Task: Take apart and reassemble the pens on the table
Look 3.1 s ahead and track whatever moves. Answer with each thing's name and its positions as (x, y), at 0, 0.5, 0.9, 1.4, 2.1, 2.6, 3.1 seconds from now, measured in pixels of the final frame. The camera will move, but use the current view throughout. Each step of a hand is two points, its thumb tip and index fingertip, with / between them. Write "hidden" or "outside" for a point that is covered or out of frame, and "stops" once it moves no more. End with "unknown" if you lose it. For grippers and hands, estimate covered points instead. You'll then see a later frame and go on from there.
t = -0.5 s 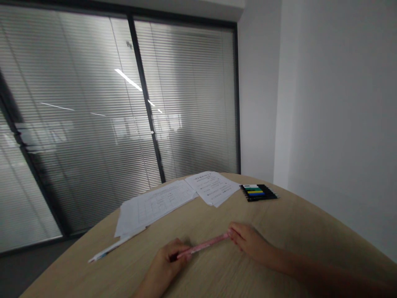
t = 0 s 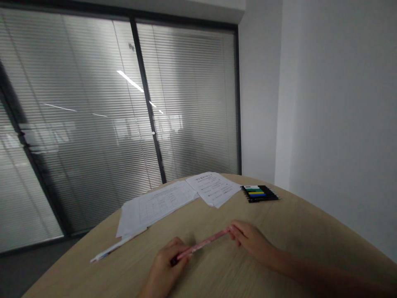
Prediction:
pink pen: (205, 243) (201, 239) (195, 269) (235, 229) (242, 220) (243, 216) (243, 216)
left hand: (190, 253)/(193, 262) (188, 247)/(189, 259) (198, 266)/(196, 283) (185, 234)/(182, 267) (193, 246)/(191, 275) (185, 240)/(192, 276) (183, 240)/(190, 276)
right hand: (230, 229)/(229, 238) (232, 238)/(223, 221) (207, 279)/(190, 255) (223, 193)/(220, 199) (233, 179)/(230, 188) (238, 174)/(235, 188) (236, 180)/(236, 187)

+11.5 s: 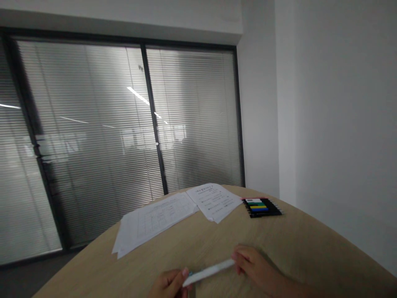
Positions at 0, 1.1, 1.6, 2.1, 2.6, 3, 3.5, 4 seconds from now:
white pen barrel: (208, 272) (209, 269) (204, 269) (202, 269) stops
right hand: (230, 252)/(240, 274) (230, 249)/(235, 273) (234, 274)/(227, 261) (229, 265)/(232, 268) (230, 262)/(232, 267) (230, 254)/(232, 269) (232, 257)/(231, 259) (229, 254)/(231, 264)

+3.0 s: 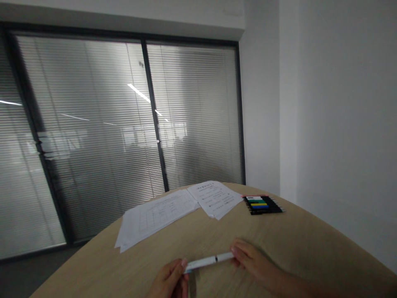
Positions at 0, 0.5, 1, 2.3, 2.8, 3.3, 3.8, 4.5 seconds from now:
white pen barrel: (203, 262) (203, 259) (203, 261) (194, 254) (191, 250) (188, 247) stops
white pen tip section: hidden hidden hidden (230, 243) (234, 235) (235, 231) (236, 232) hidden
black pen refill: hidden hidden hidden (217, 246) (218, 238) (217, 234) (212, 226) (214, 231)
left hand: (188, 257)/(187, 280) (188, 256)/(188, 279) (187, 256)/(188, 279) (183, 251)/(182, 274) (181, 249)/(180, 270) (178, 247)/(179, 268) stops
right hand: (230, 250)/(233, 264) (232, 253)/(232, 255) (230, 250)/(231, 259) (233, 243)/(232, 246) (238, 234)/(235, 240) (241, 230)/(238, 239) (240, 232)/(239, 234) unknown

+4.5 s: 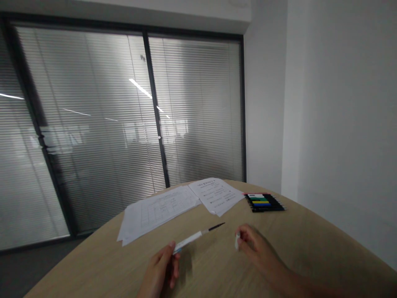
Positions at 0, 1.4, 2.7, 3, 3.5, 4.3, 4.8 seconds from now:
white pen barrel: (189, 240) (191, 243) (188, 239) (191, 242) (193, 246) (201, 259) (196, 246)
white pen tip section: hidden (236, 242) (236, 239) (236, 239) (236, 241) (236, 274) (236, 274)
black pen refill: (216, 227) (218, 232) (215, 221) (220, 226) (224, 230) (236, 250) (245, 235)
left hand: (178, 241)/(180, 259) (180, 241)/(181, 261) (179, 243)/(180, 260) (181, 244)/(182, 262) (182, 246)/(183, 267) (189, 253)/(189, 275) (188, 249)/(184, 268)

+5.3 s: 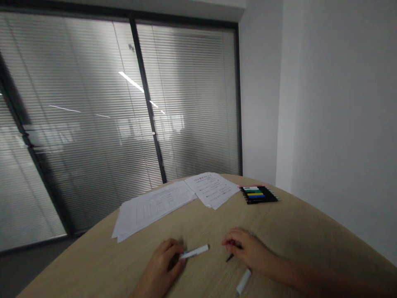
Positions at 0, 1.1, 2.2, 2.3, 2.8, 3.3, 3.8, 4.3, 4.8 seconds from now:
white pen barrel: (195, 252) (195, 252) (198, 256) (199, 257) (191, 247) (197, 271) (193, 274) (191, 282) (193, 281)
white pen tip section: (244, 281) (235, 227) (236, 222) (236, 222) (235, 223) (234, 225) (231, 230) stops
left hand: (183, 258)/(186, 257) (182, 258)/(186, 257) (183, 259)/(188, 257) (183, 259)/(188, 257) (185, 259)/(180, 259) (185, 267)/(186, 273) (182, 269)/(184, 275) (182, 271)/(183, 275) (184, 273)/(185, 278)
right hand: (229, 247)/(222, 248) (234, 229)/(227, 226) (235, 223)/(232, 221) (236, 223)/(233, 220) (235, 224)/(231, 223) (236, 226)/(230, 220) (235, 233)/(226, 227) (237, 232)/(227, 218) (236, 233)/(226, 218)

